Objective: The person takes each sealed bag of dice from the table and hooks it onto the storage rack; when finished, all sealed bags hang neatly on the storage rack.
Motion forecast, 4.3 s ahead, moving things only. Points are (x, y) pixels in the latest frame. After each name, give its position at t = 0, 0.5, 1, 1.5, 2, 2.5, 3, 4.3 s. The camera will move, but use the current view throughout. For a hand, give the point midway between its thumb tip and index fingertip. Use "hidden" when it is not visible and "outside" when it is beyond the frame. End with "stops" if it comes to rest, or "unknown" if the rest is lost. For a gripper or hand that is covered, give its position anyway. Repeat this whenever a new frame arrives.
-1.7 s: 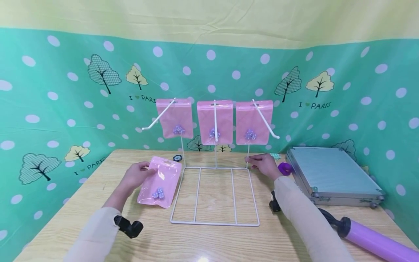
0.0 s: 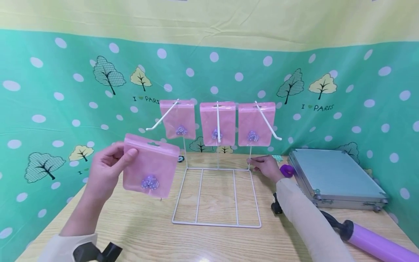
pink sealed bag of dice: (151, 166) (147, 160) (150, 160) (158, 152) (162, 144) (168, 136) (174, 129) (180, 123)
left hand: (133, 151) (129, 142) (133, 140) (141, 136) (147, 129) (153, 122) (158, 118) (164, 119)

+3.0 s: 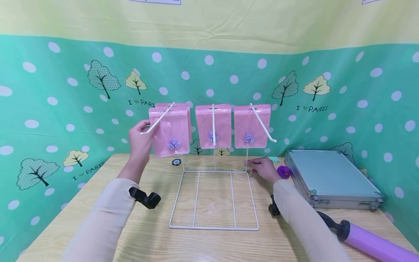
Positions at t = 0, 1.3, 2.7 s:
left hand: (154, 121) (160, 122) (161, 137)

